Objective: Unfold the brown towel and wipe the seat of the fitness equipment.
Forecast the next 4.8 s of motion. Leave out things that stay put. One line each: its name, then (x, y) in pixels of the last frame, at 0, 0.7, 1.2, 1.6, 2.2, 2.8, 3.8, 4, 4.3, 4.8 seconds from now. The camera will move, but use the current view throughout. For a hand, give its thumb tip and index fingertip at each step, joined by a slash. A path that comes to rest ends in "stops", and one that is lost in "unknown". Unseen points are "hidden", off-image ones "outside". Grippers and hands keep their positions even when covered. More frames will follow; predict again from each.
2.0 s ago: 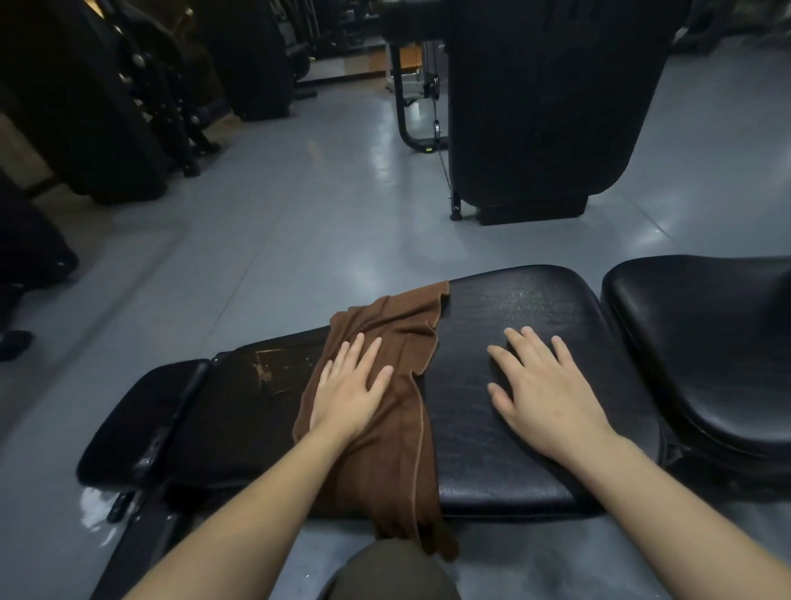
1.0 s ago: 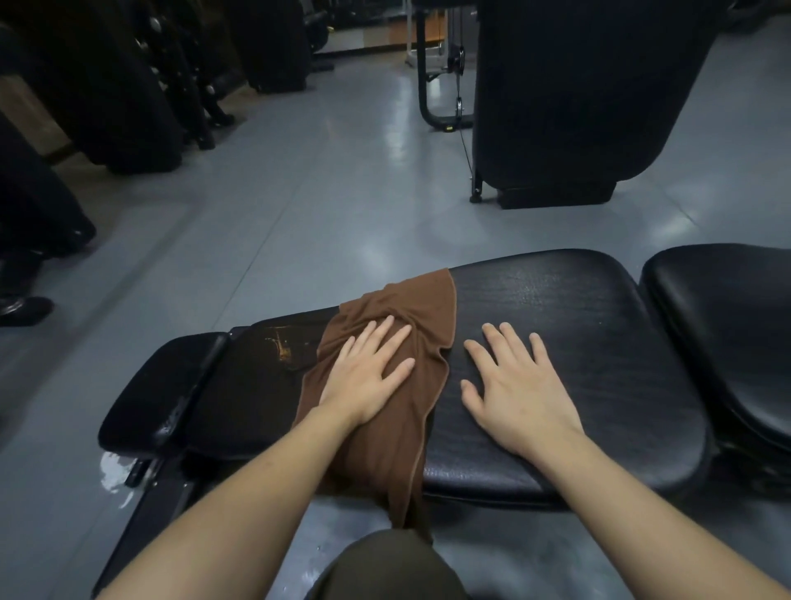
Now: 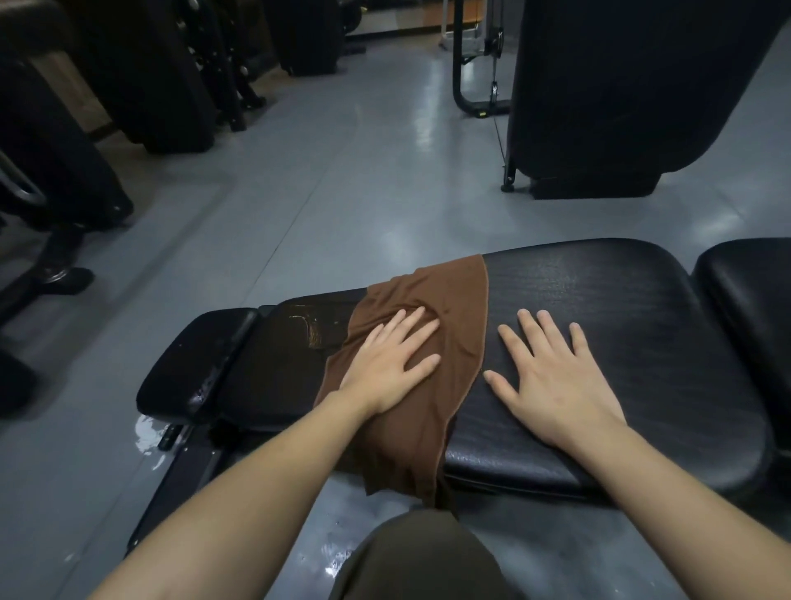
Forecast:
brown towel: (410, 369) (374, 369) (378, 367) (362, 367) (348, 375) (351, 375) (309, 371) (309, 372) (302, 378) (294, 374)
left hand: (433, 354)/(435, 320) (401, 325)/(391, 300) (395, 385)/(408, 351) (375, 337)/(375, 309) (366, 350)/(366, 321) (367, 356)/(368, 326) (328, 350)/(325, 325) (326, 364)/(334, 337) (311, 343)/(308, 320) (295, 335)/(289, 316)
right hand: (491, 366)/(507, 320) (492, 366)/(509, 322) (493, 367)/(508, 322) (491, 369)/(508, 326) (486, 375)/(491, 332) (427, 396)/(423, 352) (422, 396)/(422, 347) (420, 399)/(426, 354) (425, 405)/(438, 371) (423, 402)/(433, 366)

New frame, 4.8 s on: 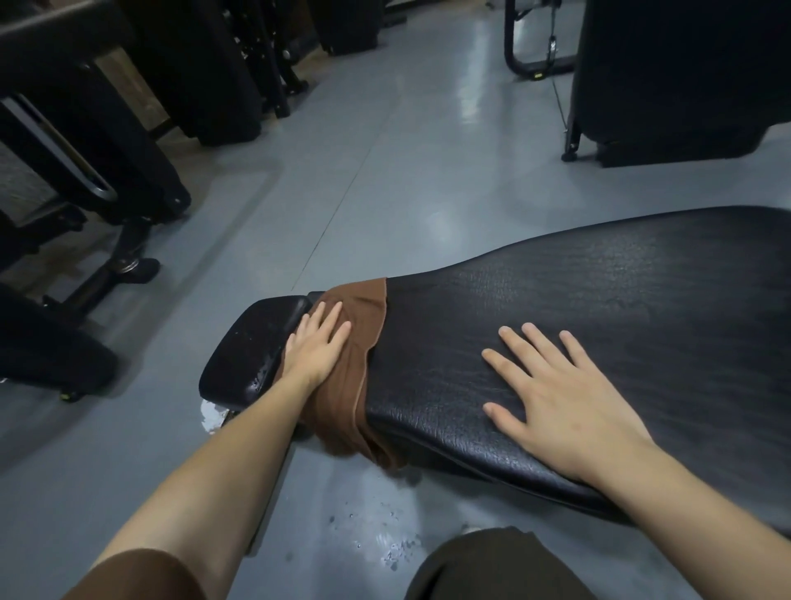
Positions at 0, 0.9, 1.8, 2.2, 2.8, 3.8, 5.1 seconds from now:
brown towel: (346, 365) (433, 361) (755, 428) (765, 457) (773, 451) (729, 436) (760, 445)
left hand: (346, 324)/(339, 304) (502, 376)/(506, 331) outside (592, 458)/(596, 382) (506, 453)/(497, 371) (514, 451)/(494, 369) (494, 436)/(457, 351)
right hand: (491, 404)/(499, 361) (506, 380)/(503, 320) outside/(788, 331) (748, 429)/(745, 345) (735, 528)/(721, 393) (643, 540)/(623, 400) outside/(734, 420)

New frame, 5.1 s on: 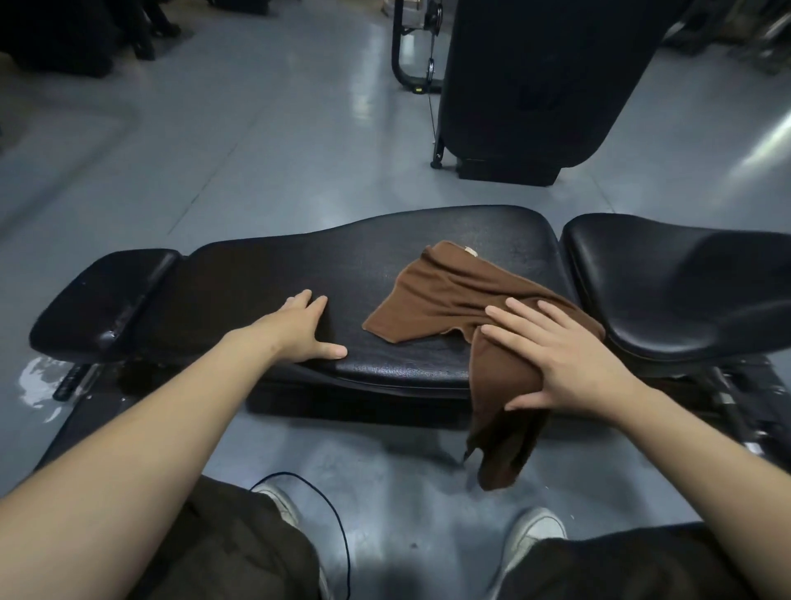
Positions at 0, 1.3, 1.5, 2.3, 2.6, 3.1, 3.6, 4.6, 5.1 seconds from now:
brown towel: (494, 336) (386, 342) (390, 342) (385, 343) (369, 342) (317, 333) (258, 327) (182, 322) (209, 322)
left hand: (345, 351)/(322, 292) (283, 350)/(273, 297) (295, 338)/(290, 289) (446, 402)/(426, 308) (412, 399)/(409, 317) (327, 382)/(332, 301) (268, 365)/(278, 291) (200, 371)/(184, 296) (269, 372)/(272, 281)
right hand: (502, 410)/(485, 325) (311, 381)/(309, 305) (310, 386)/(309, 306) (446, 390)/(440, 302) (397, 369)/(394, 287) (338, 384)/(341, 301) (321, 380)/(330, 312) (317, 376)/(333, 315) (317, 375)/(336, 317)

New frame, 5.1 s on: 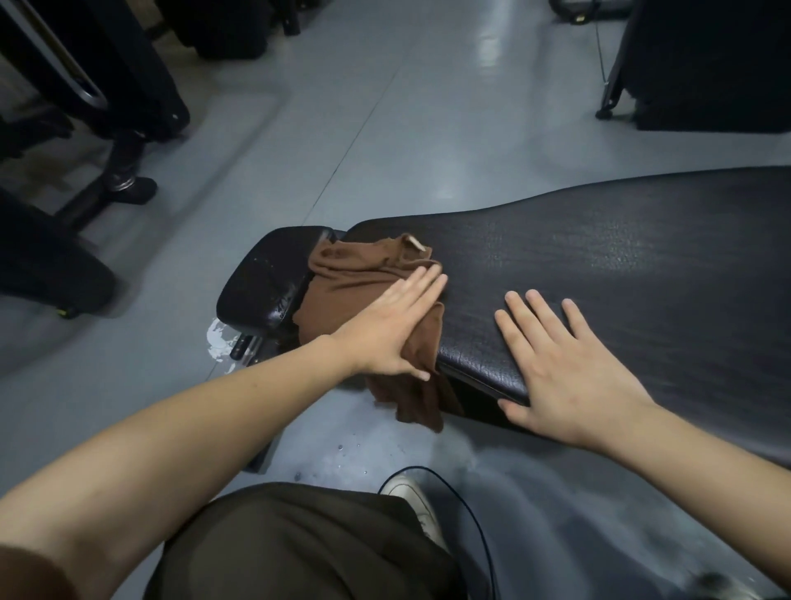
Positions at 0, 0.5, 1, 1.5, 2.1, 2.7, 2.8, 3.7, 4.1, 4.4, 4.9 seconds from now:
brown towel: (373, 315) (421, 320) (409, 323) (363, 309) (362, 300) (429, 265) (444, 264) (546, 245) (574, 242) (579, 247) (669, 247)
left hand: (433, 379)/(441, 272) (483, 408)/(512, 290) (422, 292)/(382, 267) (367, 267)/(329, 257) (386, 235)/(358, 219) (497, 215)/(484, 215) (515, 211)/(497, 216) (632, 188)/(602, 200) (666, 186)/(636, 194) (685, 192)/(663, 172) outside/(780, 165)
right hand: (502, 399)/(519, 323) (502, 400)/(523, 320) (503, 402)/(521, 322) (505, 402)/(518, 322) (501, 401)/(514, 321) (504, 403)/(511, 312) (497, 385)/(509, 296) (516, 387)/(500, 309) (596, 406)/(565, 317) (686, 368)/(655, 286) outside

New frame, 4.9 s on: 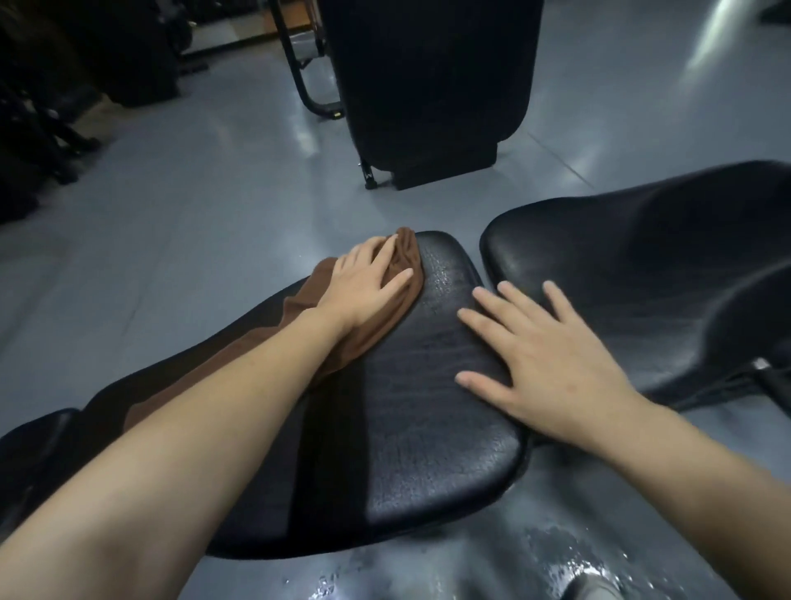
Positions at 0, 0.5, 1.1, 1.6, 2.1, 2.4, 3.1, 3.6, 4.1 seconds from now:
brown towel: (340, 328) (381, 320) (376, 359) (365, 360) (337, 388) (331, 396) (212, 453) (180, 471) (98, 503)
left hand: (407, 268)/(392, 238) (462, 264)/(452, 235) (496, 333)/(492, 294) (479, 303)/(463, 261) (432, 372)/(417, 314) (375, 406)/(347, 351) (173, 506)/(150, 459) (96, 562)/(75, 527) outside
right hand: (459, 373)/(469, 317) (564, 315)/(576, 271) (569, 314)/(576, 264) (566, 312)/(576, 260) (395, 354)/(409, 308) (322, 387)/(355, 344) (165, 497)/(205, 408) (125, 522)/(159, 436) (29, 560)/(89, 467)

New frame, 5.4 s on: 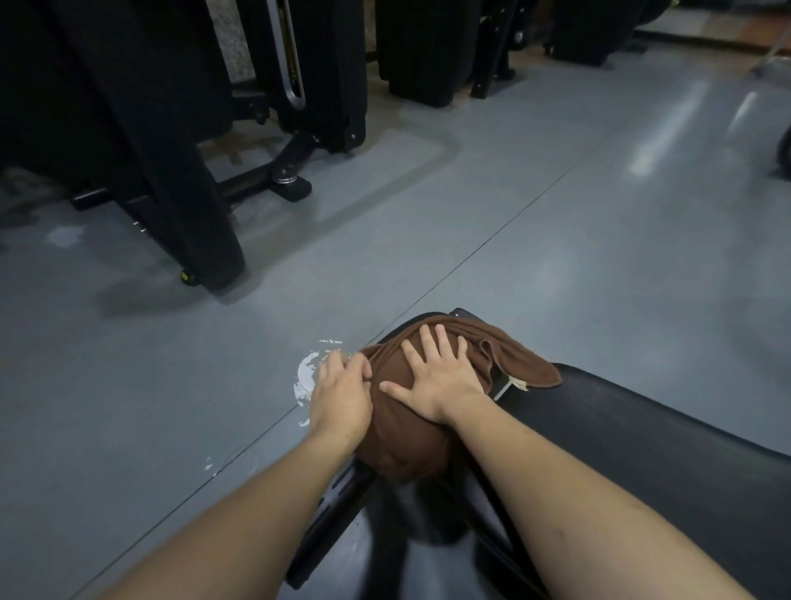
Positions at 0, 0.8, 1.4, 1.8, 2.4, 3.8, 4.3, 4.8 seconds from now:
brown towel: (426, 390) (418, 383) (416, 390) (411, 389) (419, 364) (419, 383) (424, 386) (422, 390)
left hand: (363, 383)/(365, 375) (370, 372)/(357, 353) (367, 374)/(355, 355) (363, 364)/(354, 365) (397, 334)/(371, 344) (391, 382)/(388, 354) (387, 340)/(382, 331) (378, 352)/(369, 341)
right hand: (383, 381)/(407, 337) (386, 370)/(403, 331) (382, 384)/(404, 341) (371, 367)/(384, 329) (409, 326)/(431, 310) (413, 379)/(448, 352) (407, 338)/(427, 308) (392, 370)/(405, 332)

